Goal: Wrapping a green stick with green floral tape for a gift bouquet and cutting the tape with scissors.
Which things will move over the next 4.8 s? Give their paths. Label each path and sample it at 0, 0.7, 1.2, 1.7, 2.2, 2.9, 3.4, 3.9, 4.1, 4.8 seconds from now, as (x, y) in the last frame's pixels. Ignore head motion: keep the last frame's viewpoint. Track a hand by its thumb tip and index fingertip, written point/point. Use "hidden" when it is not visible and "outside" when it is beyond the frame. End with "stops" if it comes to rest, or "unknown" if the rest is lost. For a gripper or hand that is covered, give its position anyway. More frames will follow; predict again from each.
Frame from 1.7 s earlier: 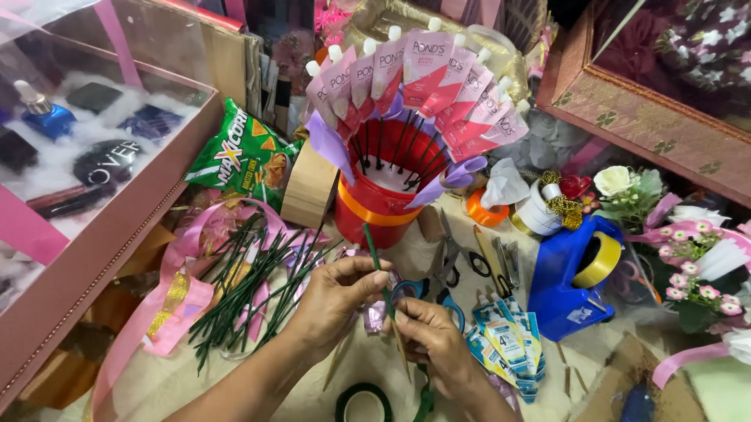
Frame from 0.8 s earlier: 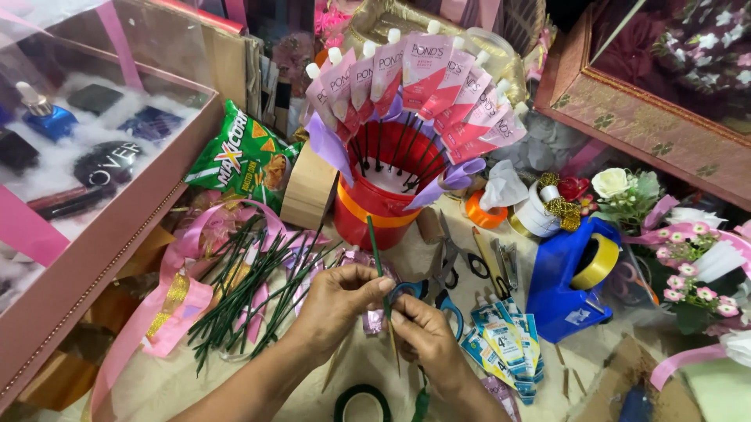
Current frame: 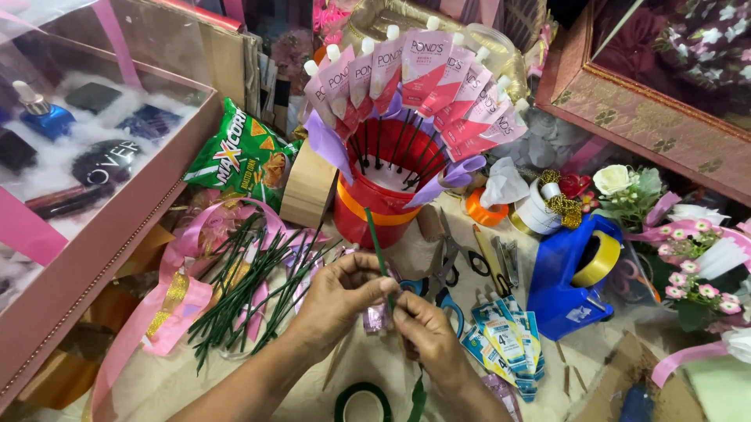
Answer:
green tape-wrapped stick: (386, 285) (381, 277) (378, 269) (378, 263) (374, 259) (373, 250) (373, 249) (365, 248) stops
left hand: (392, 286)/(381, 270) (388, 284)/(382, 272) (390, 283)/(392, 266) (388, 285)/(391, 279) (384, 281)/(396, 262) (389, 287)/(380, 282) (392, 287)/(385, 286) (395, 288)/(396, 282) (393, 288)/(405, 272) (397, 292)/(402, 262)
right hand: (393, 310)/(378, 312) (394, 316)/(377, 309) (395, 318)/(381, 316) (394, 320)/(387, 333) (392, 319)/(385, 334) (388, 312)/(375, 309) (391, 311)/(379, 315) (394, 304)/(389, 317) (397, 309)/(390, 313) (397, 303)/(399, 323)

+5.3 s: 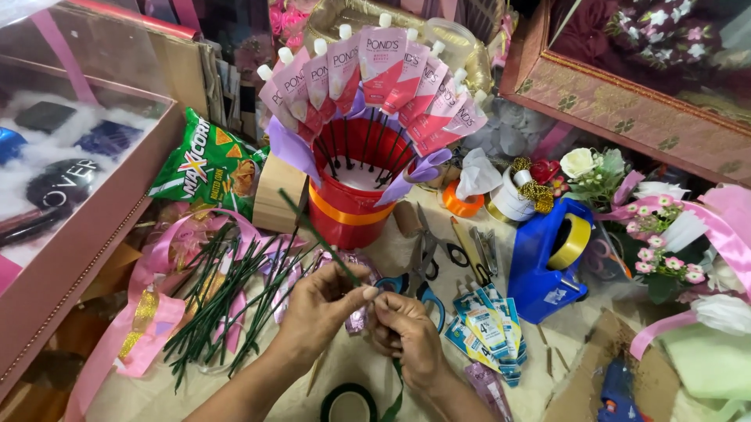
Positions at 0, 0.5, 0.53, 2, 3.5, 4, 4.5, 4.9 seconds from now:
green tape-wrapped stick: (330, 250) (332, 248) (330, 248) (342, 246) (339, 235) (312, 235) (318, 251) (325, 262)
black-handled scissors: (431, 240) (431, 240) (431, 240) (437, 246) (379, 293) (447, 272) (394, 360) (395, 341)
left hand: (374, 293)/(370, 276) (371, 292)/(374, 281) (371, 291)/(374, 281) (366, 280)/(375, 274) (367, 284)/(382, 273) (349, 265)/(356, 256) (368, 287)/(372, 272) (378, 295)/(379, 287)
right hand: (375, 299)/(378, 324) (380, 299)/(379, 329) (379, 300)/(379, 330) (449, 251)/(453, 236) (409, 301)/(384, 300) (436, 325)/(427, 279) (394, 365)/(375, 383) (402, 376)/(378, 365)

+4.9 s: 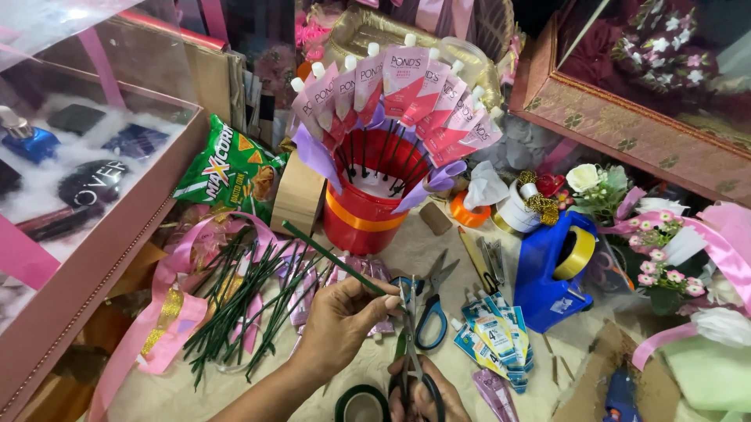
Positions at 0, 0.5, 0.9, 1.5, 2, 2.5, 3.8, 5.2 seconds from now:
green tape-wrapped stick: (344, 267) (346, 263) (339, 262) (331, 249) (376, 248) (321, 276) (328, 257) (328, 257)
thin wooden stick: (325, 389) (325, 389) (325, 389) (325, 389) (325, 389) (325, 389) hidden (404, 277)
green floral tape roll: (361, 408) (361, 408) (361, 408) (361, 408) (361, 408) (361, 408) (362, 421) (367, 371)
black-handled scissors: (411, 346) (412, 346) (412, 347) (452, 326) (464, 251) (458, 266) stops
blue-handled scissors: (428, 290) (428, 290) (428, 290) (428, 290) (428, 290) (422, 295) (436, 309) (439, 292)
left hand: (397, 300)/(397, 292) (392, 296)/(394, 294) (389, 294)/(391, 288) (372, 280)/(374, 284) (392, 311)/(393, 281) (325, 348)/(320, 285) (376, 407)/(355, 366) (361, 277)/(359, 271)
right hand: (418, 381)/(391, 370) (417, 387)/(399, 381) (425, 390)/(396, 383) (444, 354)/(436, 334) (462, 275)/(468, 275) (407, 297)/(407, 282) (426, 316)/(427, 277) (418, 290)/(399, 285)

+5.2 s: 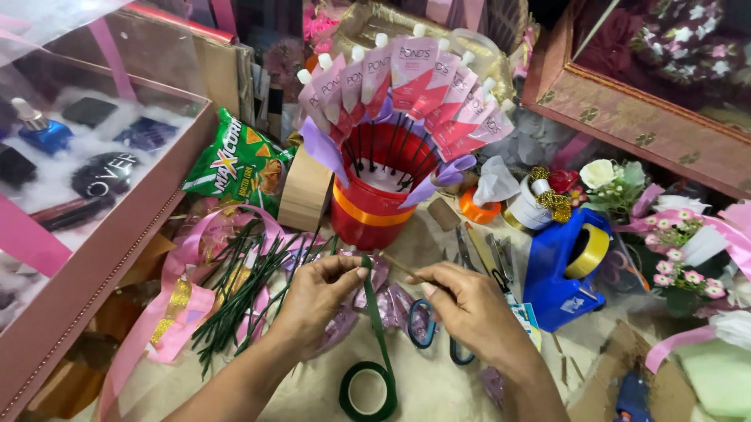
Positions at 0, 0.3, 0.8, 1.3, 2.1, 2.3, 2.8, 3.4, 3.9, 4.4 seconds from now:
thin wooden stick: (411, 273) (377, 297) (397, 339) (359, 329) (322, 342) (328, 341) (332, 336) (338, 332) (342, 328) (339, 343)
left hand: (368, 273)/(366, 267) (364, 277)/(371, 263) (372, 280)/(377, 268) (365, 280)/(381, 264) (383, 327)/(402, 304) (384, 313)/(390, 328) (382, 310)/(361, 331) (383, 299)/(367, 290) (378, 290)/(371, 288) (383, 295)/(375, 287)
right hand: (425, 287)/(406, 281) (375, 312)/(378, 321) (380, 287)/(366, 266) (387, 285)/(392, 294) (397, 300)/(398, 307) (397, 302)/(400, 309) (398, 299)/(396, 303) (387, 293)/(375, 284) (387, 293)/(382, 293) (384, 292)/(380, 294)

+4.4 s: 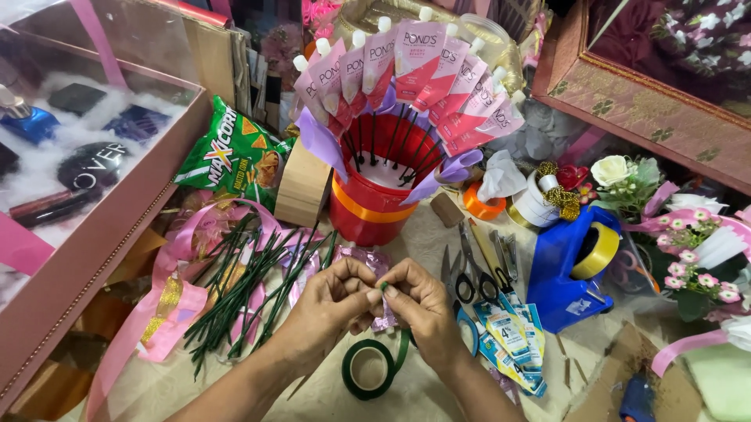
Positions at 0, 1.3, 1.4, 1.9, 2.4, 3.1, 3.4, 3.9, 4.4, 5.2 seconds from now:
thin wooden stick: (336, 343) (345, 338) (347, 338) (365, 337) (378, 335) (371, 336) (371, 346) (376, 342) (389, 346) (397, 337)
left hand: (382, 292)/(375, 284) (389, 292)/(381, 305) (387, 292)/(384, 308) (395, 305)/(389, 311) (407, 322)/(393, 320) (374, 280)/(364, 279) (367, 271)/(377, 279) (366, 271)/(379, 267) (391, 290)/(394, 281) (399, 274)/(398, 285)
right hand: (384, 289)/(380, 291) (394, 277)/(387, 286) (393, 278)/(385, 285) (404, 271)/(393, 281) (400, 269)/(393, 285) (366, 291)/(359, 300) (368, 298)/(351, 283) (368, 301)/(360, 307) (386, 309)/(378, 321) (395, 307)/(396, 321)

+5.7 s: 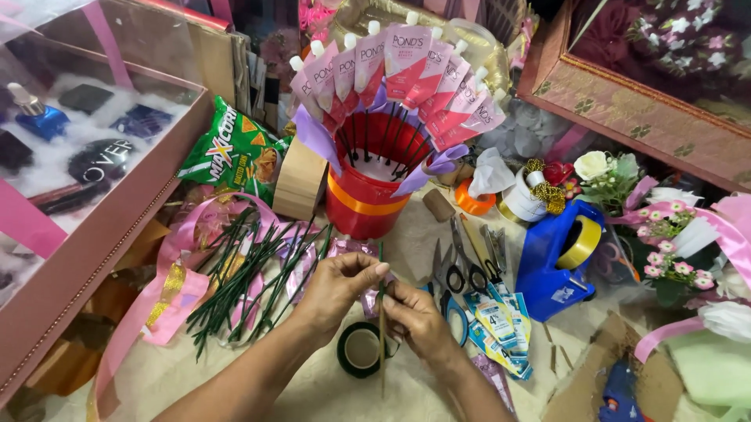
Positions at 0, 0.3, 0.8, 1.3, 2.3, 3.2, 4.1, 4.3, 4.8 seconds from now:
thin wooden stick: (381, 321) (380, 315) (370, 307) (381, 316) (372, 308) (377, 314) (380, 313) (378, 308) (379, 300)
right hand: (383, 300)/(382, 309) (378, 297)/(367, 297) (371, 298)/(380, 312) (380, 307)/(370, 294) (372, 302)/(369, 298) (380, 308)/(379, 315) (379, 308)/(375, 310) (376, 304)/(367, 306) (380, 307)/(381, 323)

